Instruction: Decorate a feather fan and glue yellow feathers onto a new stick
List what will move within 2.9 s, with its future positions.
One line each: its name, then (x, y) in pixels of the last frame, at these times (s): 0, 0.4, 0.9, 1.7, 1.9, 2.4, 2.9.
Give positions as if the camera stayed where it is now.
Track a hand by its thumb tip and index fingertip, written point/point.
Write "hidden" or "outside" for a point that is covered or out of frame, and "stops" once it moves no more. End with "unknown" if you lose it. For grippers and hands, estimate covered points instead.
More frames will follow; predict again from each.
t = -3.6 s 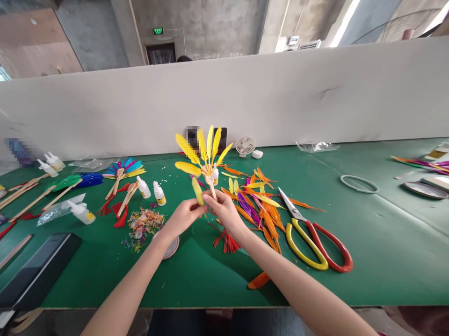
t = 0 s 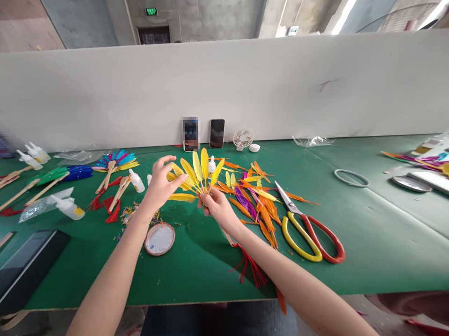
yellow feather fan with wooden handle and red tassel: (202, 189) (202, 188) (203, 188) (210, 181) stops
left hand: (185, 174)/(181, 170) (184, 174)/(179, 174) (184, 172)/(179, 166) (209, 192)/(207, 187) stops
right hand: (201, 194)/(201, 198) (200, 193)/(201, 196) (200, 191)/(201, 196) (206, 186)/(209, 193) (207, 186)/(209, 191) stops

